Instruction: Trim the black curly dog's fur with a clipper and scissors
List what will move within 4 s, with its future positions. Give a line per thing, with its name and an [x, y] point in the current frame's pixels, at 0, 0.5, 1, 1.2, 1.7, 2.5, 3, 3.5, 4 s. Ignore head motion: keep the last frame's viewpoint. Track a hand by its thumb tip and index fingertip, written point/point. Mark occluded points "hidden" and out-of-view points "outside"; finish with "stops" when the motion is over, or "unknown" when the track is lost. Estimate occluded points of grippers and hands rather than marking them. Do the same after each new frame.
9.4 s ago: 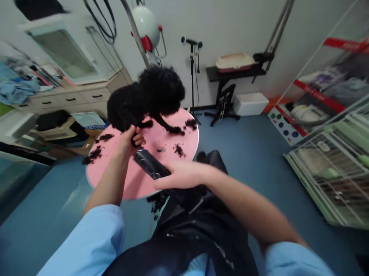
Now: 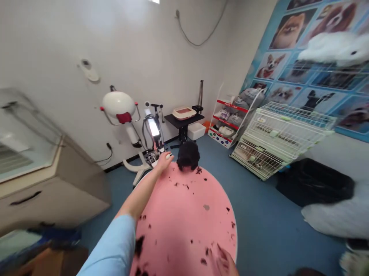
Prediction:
black curly dog: [188, 156] [188, 156] [188, 156] [188, 156] [188, 156] [188, 156] [188, 156] [188, 156] [187, 145]
slim white trimmer with paw logo: hidden hidden hidden hidden hidden hidden [171, 137] [196, 143] [190, 151]
right hand: [213, 238]/[215, 232] [187, 224]/[193, 211] [199, 244]/[200, 231] [234, 252]/[231, 243] [237, 205]/[234, 200] [164, 150]/[163, 146] [174, 136]/[172, 137] [199, 145]/[196, 145] [190, 150]/[189, 148]

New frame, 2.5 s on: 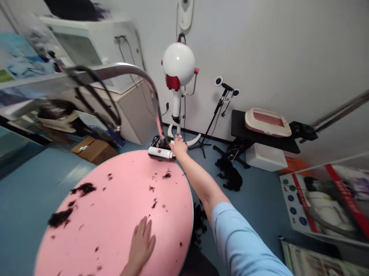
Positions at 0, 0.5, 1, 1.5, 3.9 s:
black curly dog: [230, 173] [230, 173] [230, 173] [227, 168] outside
slim white trimmer with paw logo: hidden [183, 138] [235, 174] [224, 171] hidden
left hand: [151, 234]/[151, 221] [191, 187]/[189, 183] [242, 174]/[236, 174] [226, 173]/[225, 173] unknown
right hand: [171, 145]/[177, 140] [190, 140]/[190, 138] [236, 180]/[232, 175] [229, 170]/[230, 167] [123, 241]/[118, 247]

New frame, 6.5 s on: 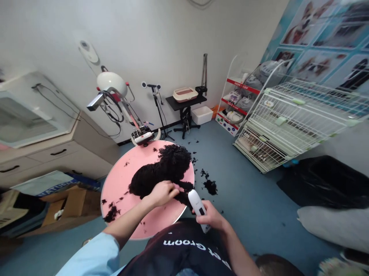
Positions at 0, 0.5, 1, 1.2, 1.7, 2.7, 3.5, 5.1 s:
black curly dog: [161, 172] [162, 169] [164, 172] [167, 171] [173, 165] [169, 163] [164, 165] [162, 164]
slim white trimmer with paw logo: [199, 209] [216, 208] [227, 203] [230, 200] [245, 208] [235, 215] [230, 215] [245, 219]
left hand: [178, 190]/[172, 194] [194, 192]/[191, 193] [197, 198]/[196, 197] [201, 200]/[201, 201] [209, 197]/[208, 196] [212, 187]/[211, 189] [205, 190]/[208, 190] [207, 193]/[207, 192]
right hand: [196, 219]/[193, 213] [216, 205]/[212, 202] [216, 200]/[219, 196] [217, 198]/[222, 193] [230, 203]/[235, 199] [218, 207]/[229, 201] [214, 207]/[225, 201] [228, 210]/[237, 204]

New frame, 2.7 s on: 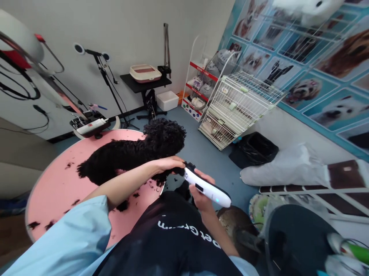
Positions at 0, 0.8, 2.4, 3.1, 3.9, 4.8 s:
black curly dog: [134, 151] [127, 155] stops
slim white trimmer with paw logo: [207, 188] [203, 189] [215, 189] [211, 195] [210, 188] [212, 186]
left hand: [185, 168]/[184, 170] [178, 173]/[181, 172] [180, 175]/[181, 174] [183, 178]/[186, 176] [180, 178]/[182, 175] [182, 174]/[183, 171]
right hand: [192, 186]/[201, 177] [188, 187]/[199, 178] [201, 185]/[208, 178] [197, 194]/[205, 183] [197, 187]/[203, 178] [200, 184]/[207, 180]

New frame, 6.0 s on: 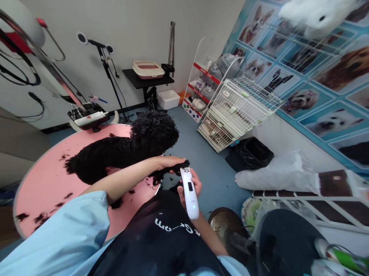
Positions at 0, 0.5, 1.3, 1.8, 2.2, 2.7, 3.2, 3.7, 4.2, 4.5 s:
slim white trimmer with paw logo: [190, 193] [215, 180] [211, 176] [195, 190] [210, 179] [208, 177] [212, 177] [208, 174] [196, 187] [208, 177]
left hand: [190, 161]/[183, 168] [184, 176]/[183, 172] [185, 177]/[185, 174] [189, 168]/[184, 173] [183, 176]/[185, 176] [182, 175]/[184, 175] [187, 176]/[183, 174] [185, 179]/[183, 175] [188, 166]/[182, 172] [179, 179]/[182, 178]
right hand: [178, 188]/[189, 182] [207, 174]/[212, 172] [203, 172]/[207, 171] [183, 185]/[192, 176] [202, 177]/[209, 174] [199, 175]/[204, 172] [205, 172]/[206, 170] [202, 173]/[204, 170] [187, 184]/[193, 176] [200, 177]/[205, 172]

